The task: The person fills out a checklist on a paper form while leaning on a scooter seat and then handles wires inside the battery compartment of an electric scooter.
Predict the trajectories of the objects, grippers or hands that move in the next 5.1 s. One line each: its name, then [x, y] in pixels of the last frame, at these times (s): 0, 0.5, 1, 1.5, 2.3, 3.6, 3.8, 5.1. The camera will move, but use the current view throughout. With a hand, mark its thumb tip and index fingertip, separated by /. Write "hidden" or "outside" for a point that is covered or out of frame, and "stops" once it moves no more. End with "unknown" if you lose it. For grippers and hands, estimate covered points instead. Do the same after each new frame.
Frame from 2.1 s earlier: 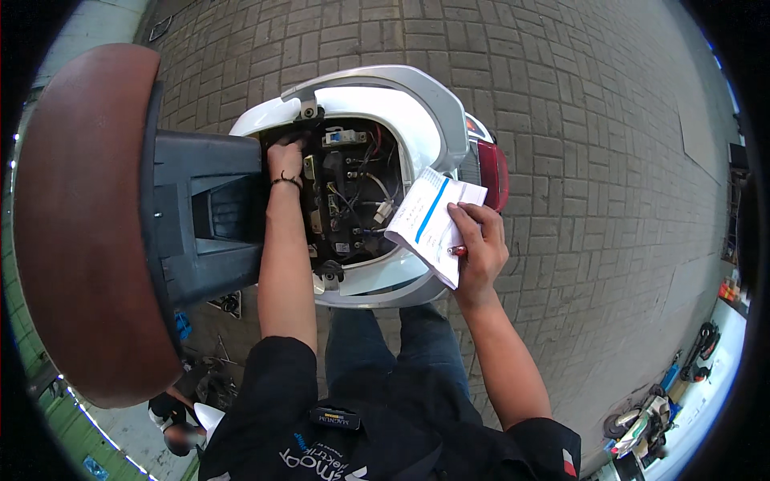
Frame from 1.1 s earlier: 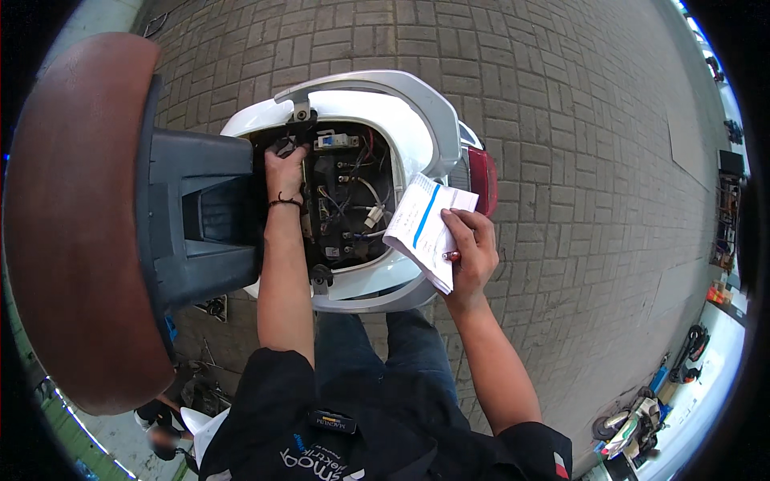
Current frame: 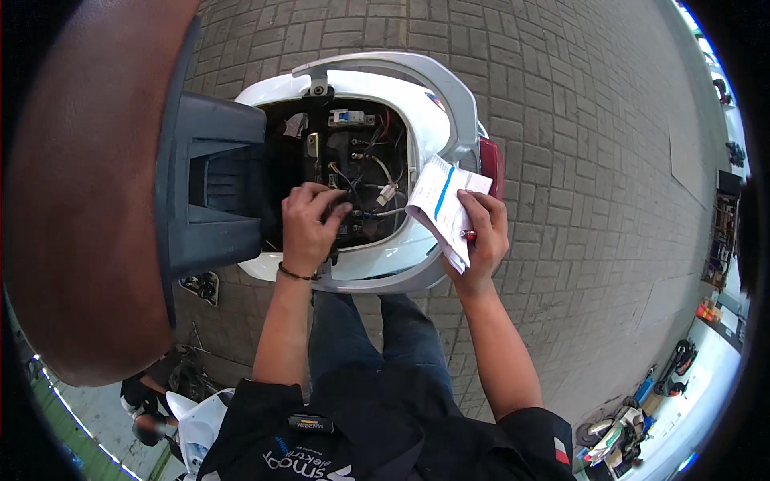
left hand: [342, 205]/[337, 194] [368, 179]/[359, 160] [351, 171]/[343, 151] [341, 153]/[343, 131] [327, 158]/[323, 149] [333, 209]/[346, 196] [332, 223]/[345, 213] [369, 212]/[357, 218]

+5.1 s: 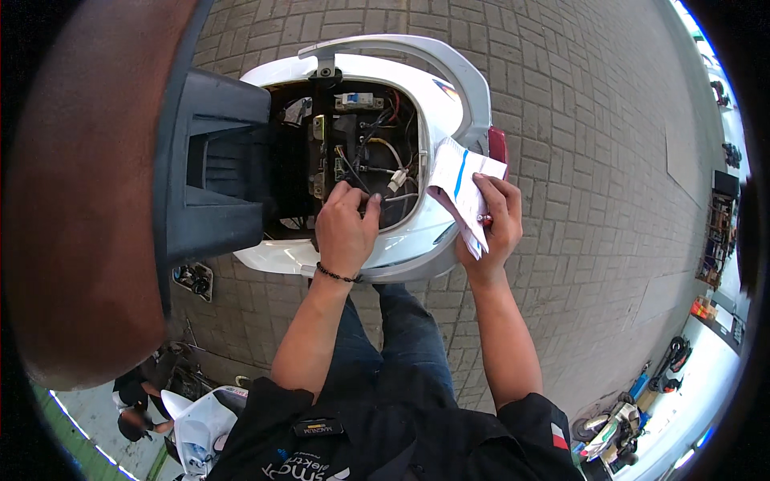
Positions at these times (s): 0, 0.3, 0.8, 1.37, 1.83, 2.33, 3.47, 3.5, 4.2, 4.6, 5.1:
folded paper checklist: [463, 190] [463, 190] [464, 190] [463, 192] [463, 193] [524, 221] [514, 217] [513, 215] [506, 195] stops
left hand: [377, 198]/[364, 204] [377, 199]/[369, 198] [360, 187]/[354, 175] [368, 206]/[382, 196] [363, 223]/[383, 208] [352, 231]/[362, 229] [356, 192]/[346, 174] [353, 190]/[344, 173] [339, 182]/[328, 171] [350, 185]/[332, 174] [336, 174]/[320, 177]

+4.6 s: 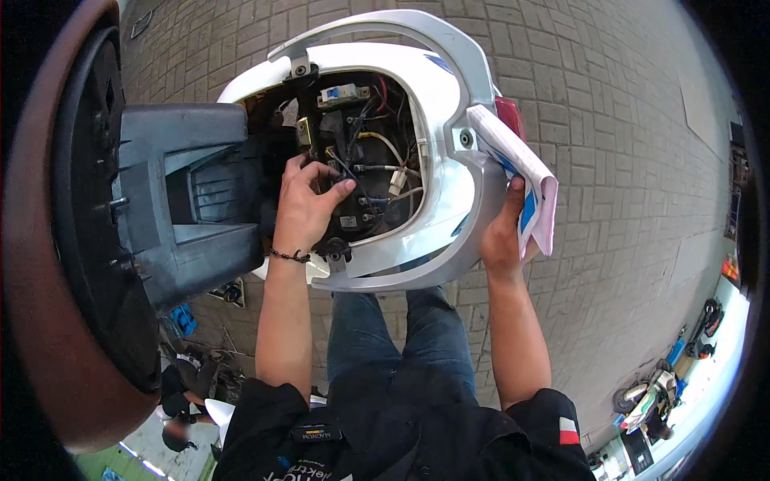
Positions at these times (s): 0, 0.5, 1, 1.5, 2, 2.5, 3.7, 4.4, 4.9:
folded paper checklist: [523, 176] [522, 174] [515, 174] [509, 174] [508, 174] [501, 175] [501, 176] [506, 175] [496, 173]
left hand: [350, 186]/[330, 177] [333, 177]/[316, 183] [333, 163]/[317, 172] [349, 138]/[331, 127] [337, 124]/[334, 111] [374, 133]/[362, 122] [332, 198]/[327, 188] [350, 194]/[349, 186] [346, 189]/[346, 182]
right hand: [505, 183]/[510, 168] [508, 185]/[513, 167] [510, 186]/[518, 160] [503, 196]/[514, 159] [499, 186]/[514, 162] [503, 185]/[509, 162] [504, 187]/[510, 161] [498, 200]/[512, 160] [488, 185]/[507, 158]

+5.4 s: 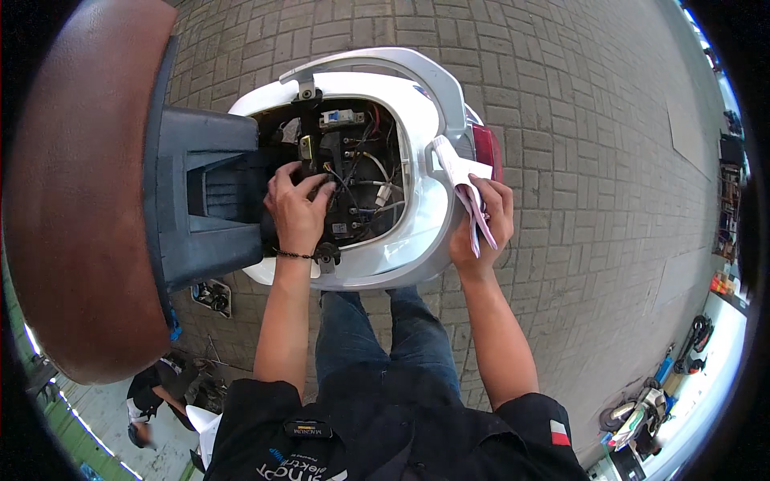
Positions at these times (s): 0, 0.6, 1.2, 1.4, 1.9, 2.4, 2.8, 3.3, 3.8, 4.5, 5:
folded paper checklist: [464, 188] [463, 187] [465, 187] [465, 187] [490, 192] [463, 186] [376, 209] [386, 227] [376, 237] [364, 238] [473, 200]
red pen: hidden hidden hidden hidden hidden hidden hidden [442, 150] [439, 161] [437, 187] [470, 242]
left hand: [325, 186]/[318, 176] [345, 191]/[323, 181] [325, 188]/[316, 194] [330, 189]/[325, 186] [334, 193]/[335, 184] [331, 193]/[336, 185] [335, 190]/[339, 184] [336, 192]/[338, 183] [333, 189]/[330, 177] [334, 187]/[323, 178] [335, 196]/[328, 187]
right hand: [470, 197]/[475, 176] [471, 196]/[474, 177] [473, 197]/[476, 179] [469, 197]/[475, 178] [485, 201]/[495, 183] [453, 192]/[455, 171] [399, 192]/[387, 184] [397, 202]/[391, 199] [388, 212]/[384, 210] [381, 220]/[376, 217] [469, 221]/[462, 174]

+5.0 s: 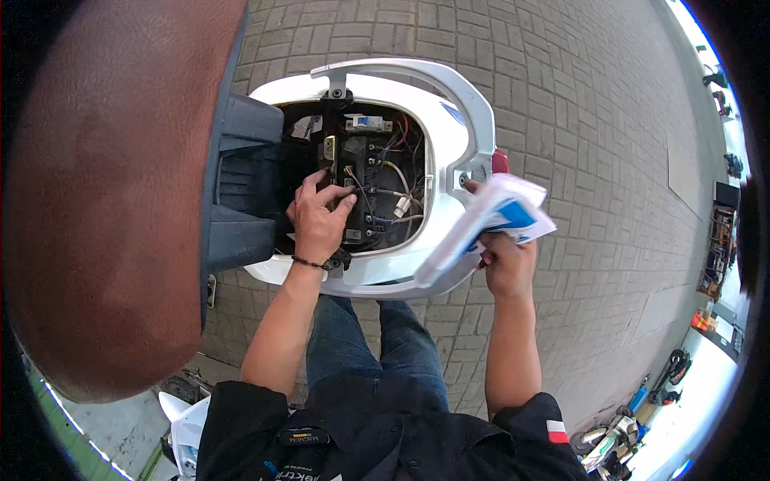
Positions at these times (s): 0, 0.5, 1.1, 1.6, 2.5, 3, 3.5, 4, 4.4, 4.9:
folded paper checklist: [491, 222] [384, 268] [390, 242] [359, 244] [422, 254] [452, 248] [457, 247] [539, 308] [521, 294] [509, 320]
red pen: [484, 262] [475, 237] [464, 210] [430, 216] hidden hidden hidden hidden hidden hidden
left hand: [350, 200]/[343, 190] [349, 201]/[351, 190] [355, 202]/[351, 192] [355, 193]/[344, 187] [355, 186]/[341, 161] [357, 201]/[359, 187] [370, 197]/[356, 190] [370, 200]/[358, 186] [377, 197]/[362, 179] [366, 191]/[356, 182]
right hand: [486, 242]/[483, 196] [415, 268]/[400, 246] [397, 229]/[373, 192] [372, 228]/[371, 212] [441, 244]/[429, 204] [464, 250]/[460, 230] [468, 246]/[465, 226] [540, 313]/[539, 300] [524, 299]/[525, 285] [516, 324]/[516, 312]

